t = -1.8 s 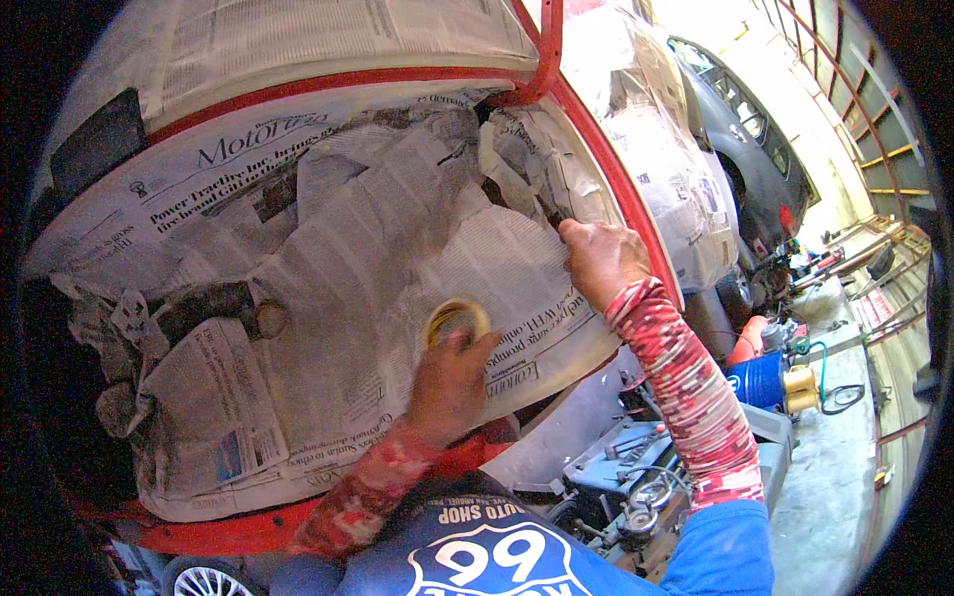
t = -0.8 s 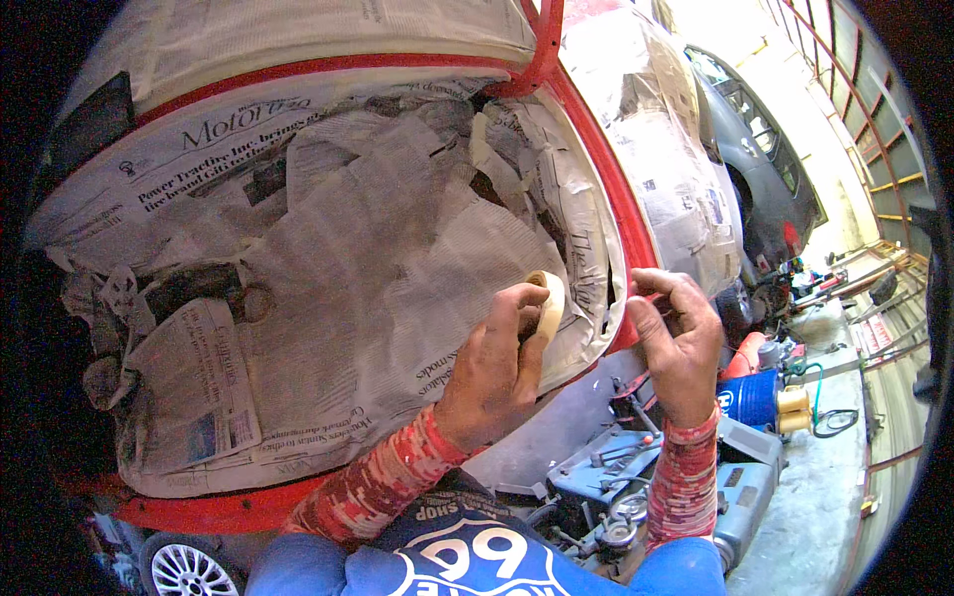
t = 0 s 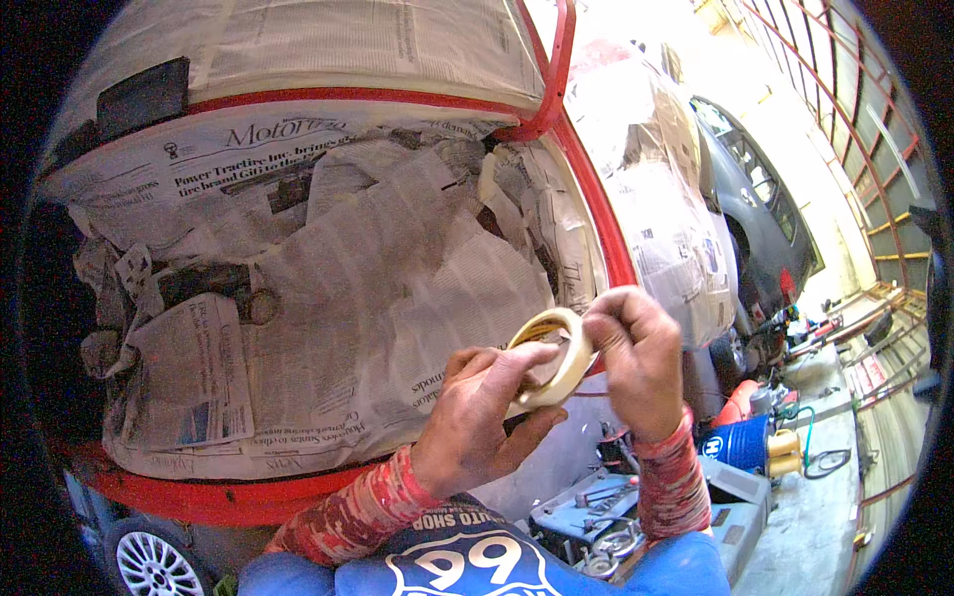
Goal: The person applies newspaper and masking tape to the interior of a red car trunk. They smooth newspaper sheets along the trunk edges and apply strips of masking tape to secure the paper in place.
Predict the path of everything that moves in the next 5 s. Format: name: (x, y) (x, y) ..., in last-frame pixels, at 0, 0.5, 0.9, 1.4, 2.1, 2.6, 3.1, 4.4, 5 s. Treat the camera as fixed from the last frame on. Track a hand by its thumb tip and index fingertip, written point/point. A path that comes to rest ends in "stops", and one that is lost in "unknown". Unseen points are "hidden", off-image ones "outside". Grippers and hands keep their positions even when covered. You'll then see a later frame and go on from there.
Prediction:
roll of masking tape: (546, 358) (534, 367) (575, 398) (574, 405) (562, 401) (561, 405) (573, 406) (558, 451) (556, 466)
left hand: (540, 401)/(545, 348) (526, 365)/(526, 302) (567, 362)/(570, 332) (572, 367)/(577, 343) (577, 356)/(590, 327) (580, 361)/(596, 324) (575, 377)/(576, 336) (577, 403)/(578, 375) (584, 408)/(577, 366)
right hand: (586, 317)/(590, 316) (573, 180)/(578, 179) (578, 216)/(578, 214) (583, 223)/(579, 217) (577, 224)/(581, 203) (582, 253)/(585, 230) (618, 329)/(594, 312) (594, 395)/(589, 356) (600, 275)/(594, 244)

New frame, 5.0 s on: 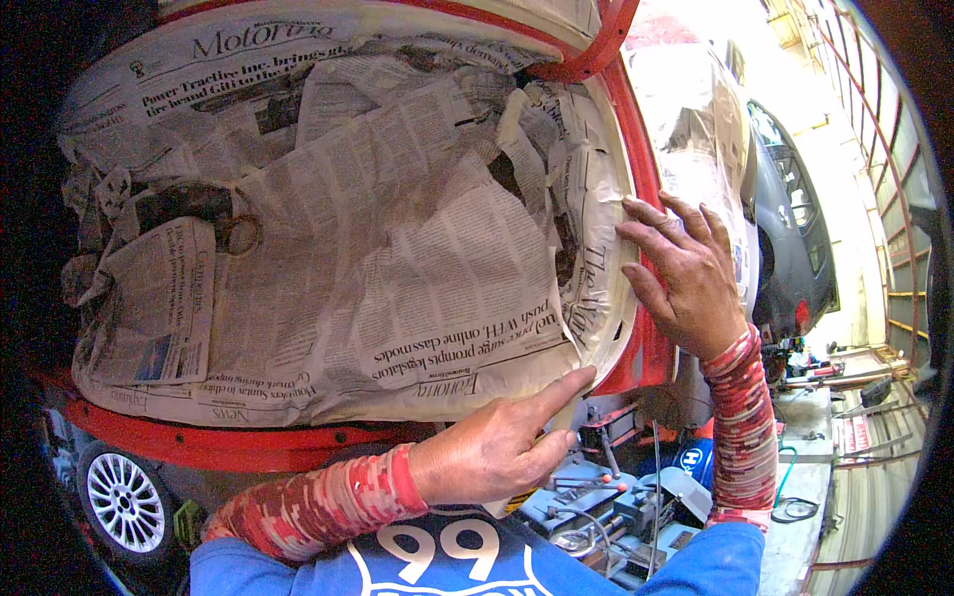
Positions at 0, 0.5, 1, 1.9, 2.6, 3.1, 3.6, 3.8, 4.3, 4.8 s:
roll of masking tape: (519, 495) hidden hidden (509, 486) hidden hidden (522, 485) (503, 467) (430, 466) (258, 433)
left hand: (569, 436)/(574, 375) (573, 434)/(582, 370) (571, 433)/(554, 394) (547, 418)/(528, 425) (553, 459)/(558, 449) (510, 464)/(486, 447) (567, 411)/(563, 447) (561, 407)/(549, 440) (500, 432)/(475, 446) (271, 407)/(306, 396)
right hand: (630, 268)/(629, 227) (616, 294)/(639, 215) (599, 407)/(570, 376) (578, 399)/(570, 381) (567, 391)/(566, 372) (594, 388)/(576, 359) (588, 390)/(577, 375) (579, 401)/(580, 384) (555, 394)/(568, 371) (472, 294)/(489, 243)

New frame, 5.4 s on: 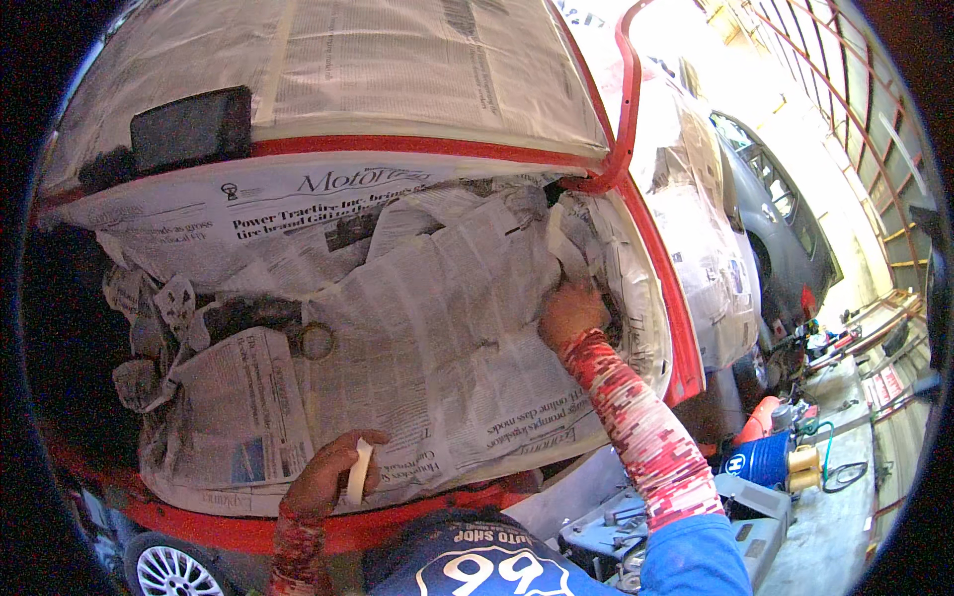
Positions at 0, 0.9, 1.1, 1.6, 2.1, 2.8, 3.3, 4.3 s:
roll of masking tape: (358, 471) (388, 454) (424, 453) (425, 507) (434, 560) outside outside hidden
crumpled newspaper piece: (137, 383) (137, 383) (137, 383) (137, 383) (137, 383) (137, 383) (137, 383) (99, 409)
left hand: (360, 453)/(382, 439) (391, 451)/(373, 405) (427, 458)/(404, 411) (441, 515)/(403, 468) (472, 563)/(420, 527) outside outside unknown
right hand: (544, 313)/(556, 304) (492, 328)/(505, 297) (499, 421)/(490, 393) (449, 513)/(438, 497) (439, 531)/(433, 526) outside (175, 526)/(171, 514) (122, 436)/(100, 420)

